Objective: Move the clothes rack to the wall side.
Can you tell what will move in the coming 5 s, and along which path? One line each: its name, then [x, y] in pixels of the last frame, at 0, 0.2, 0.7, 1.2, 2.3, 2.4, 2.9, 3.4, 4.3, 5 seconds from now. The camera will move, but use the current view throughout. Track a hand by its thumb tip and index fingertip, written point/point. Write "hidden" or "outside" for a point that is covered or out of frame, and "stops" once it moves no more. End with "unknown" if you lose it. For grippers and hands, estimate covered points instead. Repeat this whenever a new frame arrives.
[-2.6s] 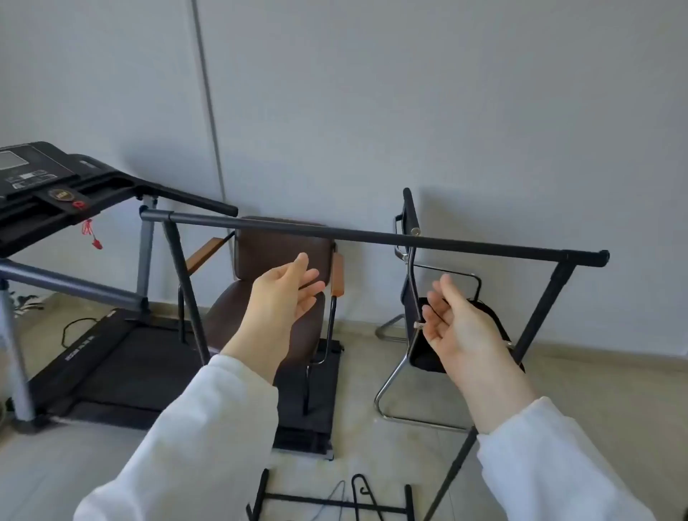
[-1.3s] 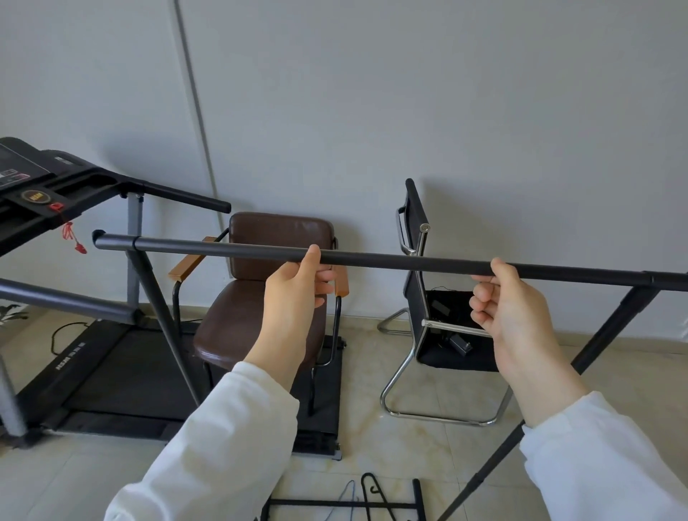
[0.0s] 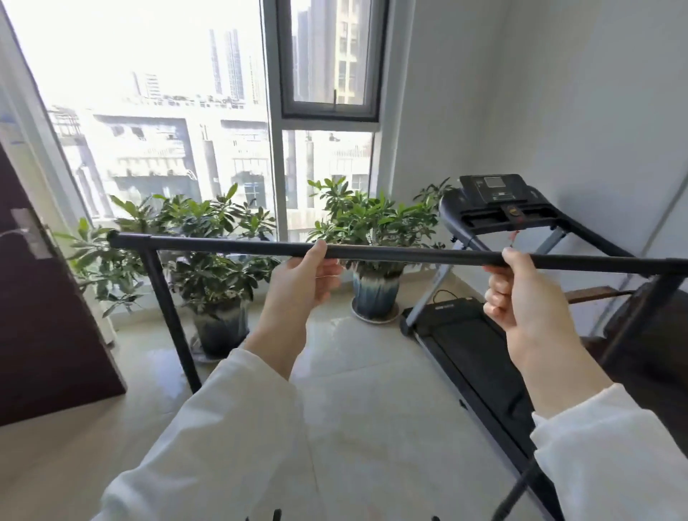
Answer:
black metal clothes rack: [398, 255] [271, 256] outside outside hidden hidden hidden hidden hidden hidden
left hand: [325, 240]/[337, 257] [182, 246]/[196, 264] outside unknown
right hand: [501, 246]/[483, 267] [364, 241]/[347, 260] outside outside unknown

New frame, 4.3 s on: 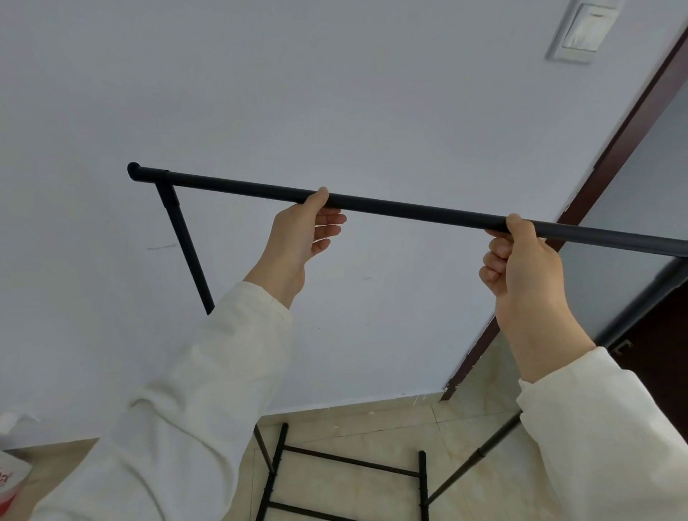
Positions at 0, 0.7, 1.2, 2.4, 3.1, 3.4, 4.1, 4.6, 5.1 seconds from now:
black metal clothes rack: [409, 211] [443, 224] [593, 251] [602, 237] [508, 169] [478, 171] [499, 172] [517, 185] [588, 196]
left hand: [325, 188]/[342, 206] [342, 200]/[359, 215] [478, 204]/[476, 210] [581, 243]/[562, 233] [540, 180]/[522, 179] [529, 168]/[513, 167] [542, 172]/[525, 169] [561, 179]/[542, 176] outside
right hand: [508, 216]/[486, 226] [525, 230]/[499, 240] outside/[662, 273] outside [646, 188]/[647, 182] [567, 232]/[565, 227] [565, 236]/[562, 235] [576, 243]/[574, 240] outside

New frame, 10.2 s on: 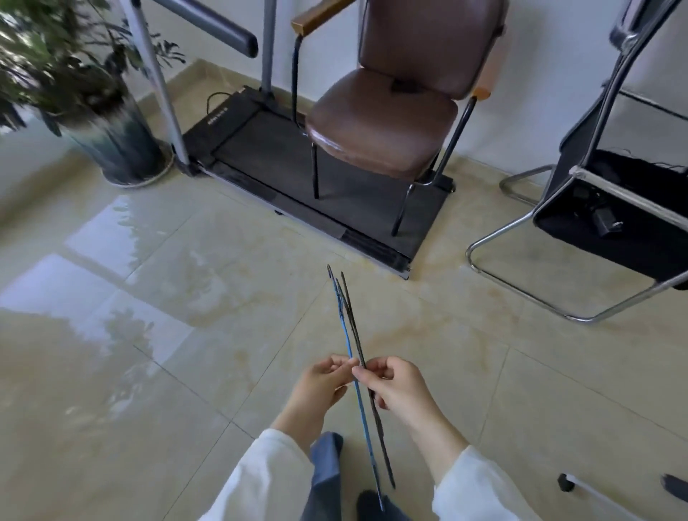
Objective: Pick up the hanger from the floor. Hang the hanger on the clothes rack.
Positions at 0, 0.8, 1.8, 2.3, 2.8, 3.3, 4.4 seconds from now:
blue wire hanger: [355, 376] outside hidden hidden hidden hidden hidden
black plastic hanger: [363, 371] outside hidden hidden hidden hidden hidden
left hand: [359, 361]/[355, 370] outside unknown
right hand: [350, 367]/[361, 370] outside unknown

